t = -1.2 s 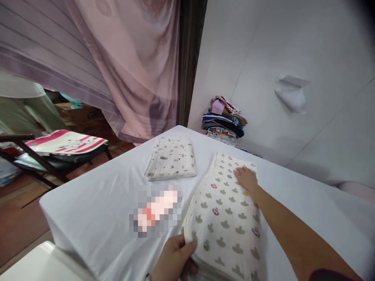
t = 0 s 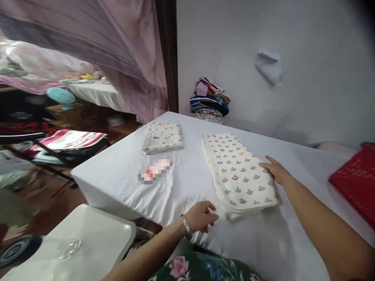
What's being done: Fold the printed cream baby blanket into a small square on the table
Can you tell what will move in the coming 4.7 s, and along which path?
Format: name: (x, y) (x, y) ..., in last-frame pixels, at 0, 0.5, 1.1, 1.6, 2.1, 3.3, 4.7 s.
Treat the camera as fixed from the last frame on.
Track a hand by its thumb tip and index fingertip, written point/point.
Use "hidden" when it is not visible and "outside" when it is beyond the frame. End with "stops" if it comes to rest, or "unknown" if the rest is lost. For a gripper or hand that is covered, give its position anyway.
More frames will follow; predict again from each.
cream mushroom-print baby blanket: (238, 172) (247, 178) (249, 177) (234, 181) (232, 182) (226, 160) (230, 160)
left hand: (216, 216)/(214, 211) (207, 161)/(205, 159) (210, 143)/(208, 141) (188, 161)/(181, 161) unknown
right hand: (259, 165)/(265, 158) (290, 192)/(294, 189) (290, 189)/(292, 186) (278, 175)/(283, 174) (278, 171)/(284, 167) (278, 192)/(276, 194) (275, 187)/(273, 193)

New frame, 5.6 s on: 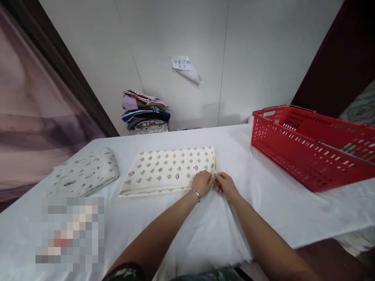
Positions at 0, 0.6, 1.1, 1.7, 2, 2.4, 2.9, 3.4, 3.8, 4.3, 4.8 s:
cream mushroom-print baby blanket: (171, 170) (171, 170) (171, 170) (171, 170) (171, 170) (173, 170) (178, 172) stops
left hand: (212, 179)/(211, 182) (213, 177)/(211, 181) (212, 176)/(212, 181) (210, 176)/(211, 181) (209, 175)/(210, 178) (215, 183)/(215, 181) (178, 186)/(180, 186) (160, 185)/(163, 186) (159, 193)/(163, 192) (162, 193)/(163, 190) (165, 191)/(165, 190)

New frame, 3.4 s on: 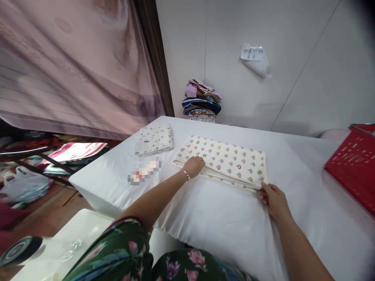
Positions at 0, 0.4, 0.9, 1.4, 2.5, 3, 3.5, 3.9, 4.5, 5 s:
left hand: (203, 166)/(204, 168) (201, 172)/(203, 172) (202, 173)/(204, 171) (205, 173)/(205, 172) (194, 171)/(194, 171) (172, 164)/(172, 163) stops
right hand: (260, 182)/(264, 187) (261, 182)/(264, 187) (262, 182)/(265, 187) (262, 180)/(266, 185) (261, 185)/(269, 180) (243, 180)/(244, 176) (179, 166)/(179, 162) (178, 161)/(177, 163) (179, 160)/(180, 161) (177, 163)/(177, 165)

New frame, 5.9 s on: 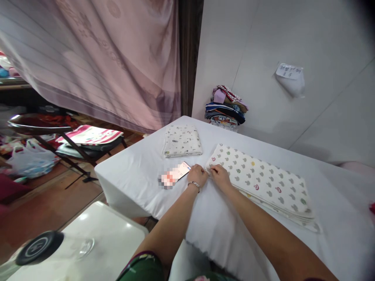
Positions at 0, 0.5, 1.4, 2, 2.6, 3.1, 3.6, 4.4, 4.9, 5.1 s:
cream mushroom-print baby blanket: (259, 181) (258, 180) (252, 174) (259, 175) (259, 176) (258, 177) (264, 180) stops
left hand: (204, 172)/(204, 174) (205, 169)/(203, 173) (205, 167)/(203, 166) (296, 214)/(295, 210) (309, 218)/(307, 218) (304, 221)/(300, 218) (239, 186)/(239, 186) (237, 186)/(237, 187) (232, 184)/(233, 184) (232, 183)/(232, 185)
right hand: (212, 169)/(209, 171) (212, 176)/(207, 175) (350, 250)/(340, 239) (317, 220)/(321, 228) (318, 221)/(320, 224) (309, 212)/(311, 212) (282, 204)/(276, 204) (282, 207)/(277, 209) (281, 209)/(271, 204) (284, 211)/(272, 204)

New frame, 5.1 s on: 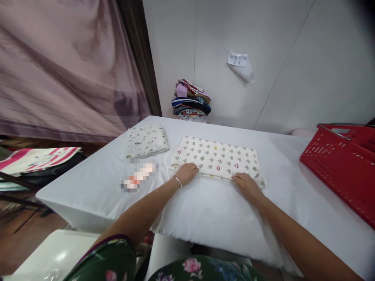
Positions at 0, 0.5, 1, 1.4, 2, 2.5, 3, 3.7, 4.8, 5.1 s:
cream mushroom-print baby blanket: (217, 159) (216, 160) (216, 158) (215, 157) (220, 162) (222, 165) (219, 162) stops
left hand: (196, 171)/(198, 172) (191, 170)/(194, 171) (180, 163)/(178, 167) (176, 160)/(173, 158) (175, 163)/(173, 163) (174, 172)/(175, 164) (191, 167)/(188, 159) (200, 158)/(196, 151) (201, 149)/(197, 143) (193, 151)/(187, 145)
right hand: (238, 181)/(231, 178) (237, 181)/(231, 179) (252, 187)/(247, 181) (255, 175)/(254, 174) (253, 174)/(257, 177) (259, 177)/(266, 172) (259, 178)/(260, 172) (236, 157)/(242, 152) (211, 153)/(214, 147) (212, 153)/(214, 147)

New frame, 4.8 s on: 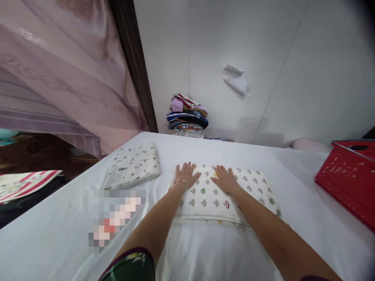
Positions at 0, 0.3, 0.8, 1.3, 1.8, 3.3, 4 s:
left hand: (200, 173)/(195, 165) (191, 176)/(184, 167) (191, 177)/(184, 168) (185, 211)/(186, 203) (189, 215)/(191, 209) (176, 206)/(171, 208) (197, 207)/(194, 190)
right hand: (213, 178)/(215, 169) (213, 178)/(215, 169) (261, 203)/(262, 191) (255, 206)/(252, 198) (225, 217)/(222, 216) (235, 230)/(227, 222) (276, 227)/(270, 215)

